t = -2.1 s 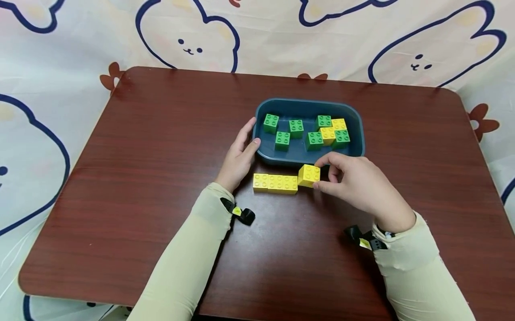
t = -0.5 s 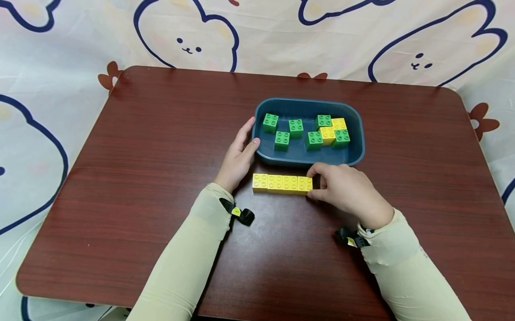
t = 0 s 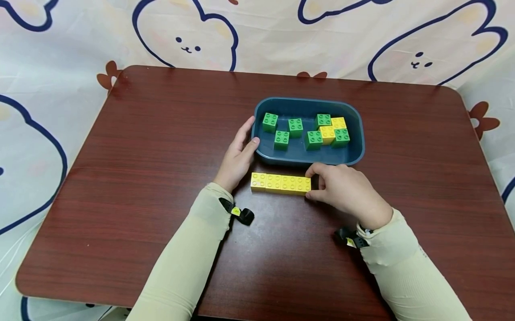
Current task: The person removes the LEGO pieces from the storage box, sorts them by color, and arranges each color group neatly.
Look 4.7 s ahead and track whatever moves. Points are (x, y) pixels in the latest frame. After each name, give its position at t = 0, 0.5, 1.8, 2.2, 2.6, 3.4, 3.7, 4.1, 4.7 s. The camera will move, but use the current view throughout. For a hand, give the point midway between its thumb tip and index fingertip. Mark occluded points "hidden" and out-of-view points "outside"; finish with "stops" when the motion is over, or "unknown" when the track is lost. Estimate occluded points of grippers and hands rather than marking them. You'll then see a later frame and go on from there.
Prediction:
right hand: (302, 187) (303, 177) (322, 137) (324, 131) (324, 133) (320, 136) stops

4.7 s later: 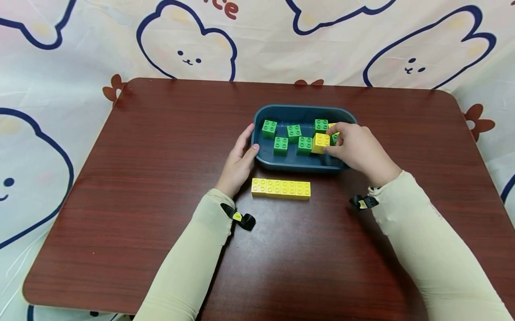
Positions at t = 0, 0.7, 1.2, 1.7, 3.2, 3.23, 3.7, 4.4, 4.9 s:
yellow LEGO brick: (321, 143) (324, 155) (324, 176) (320, 187) (315, 191) stops
dark blue storage box: (307, 139) (307, 139) (307, 139) (307, 139) (304, 138) (304, 138) (300, 137) (295, 139) (293, 139)
left hand: (251, 134) (251, 134) (251, 134) (251, 134) (248, 133) (247, 133) (244, 132) (238, 131) (244, 122)
right hand: (319, 142) (324, 157) (325, 179) (319, 188) (310, 191) (311, 190) (330, 176) (336, 143) (335, 143)

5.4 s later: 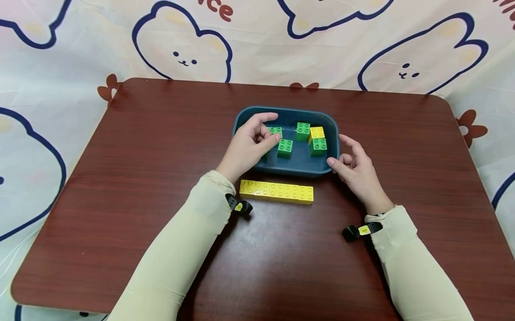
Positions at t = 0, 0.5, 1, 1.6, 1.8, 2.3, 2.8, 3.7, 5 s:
yellow LEGO brick: (316, 133) (316, 133) (316, 133) (316, 133) (316, 133) (316, 133) (322, 131) (322, 126) (229, 178)
left hand: (275, 125) (291, 124) (306, 119) (310, 127) (309, 130) (311, 130) (311, 131) (311, 123) (216, 180)

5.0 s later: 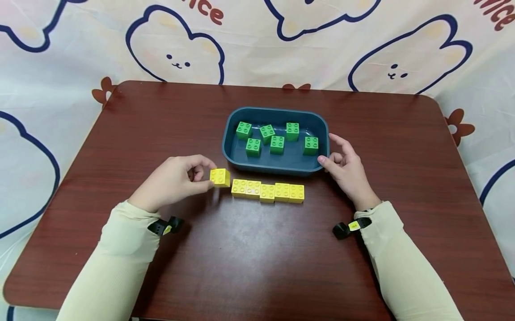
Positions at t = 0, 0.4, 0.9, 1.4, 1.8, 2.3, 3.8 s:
yellow LEGO brick: (220, 177) (224, 185) (227, 187) (232, 188) stops
left hand: (208, 179) (213, 186) (217, 189) (223, 189) (222, 173) (218, 132) (223, 132)
right hand: (319, 145) (319, 146) (319, 145) (319, 146) (319, 145) (318, 145) (304, 139)

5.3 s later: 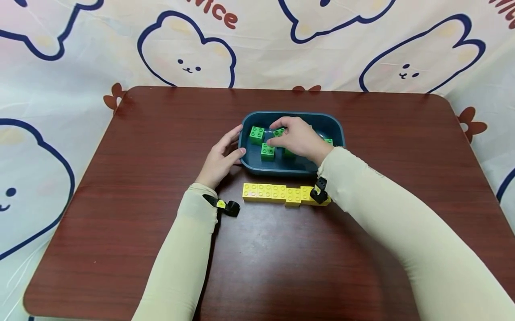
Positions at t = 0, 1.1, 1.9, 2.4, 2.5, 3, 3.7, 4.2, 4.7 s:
green LEGO brick: (268, 151) (271, 149) (275, 149) (266, 165) (263, 171) (252, 195) (247, 207) (248, 210) (248, 212)
right hand: (262, 136) (267, 148) (272, 149) (263, 166) (261, 172) (250, 196) (245, 209) stops

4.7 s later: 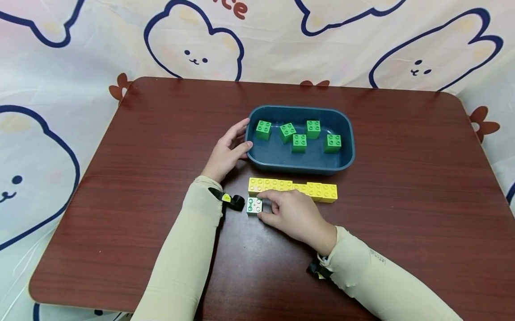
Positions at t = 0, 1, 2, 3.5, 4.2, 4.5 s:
right hand: (252, 207) (262, 193) (266, 150) (260, 128) stops

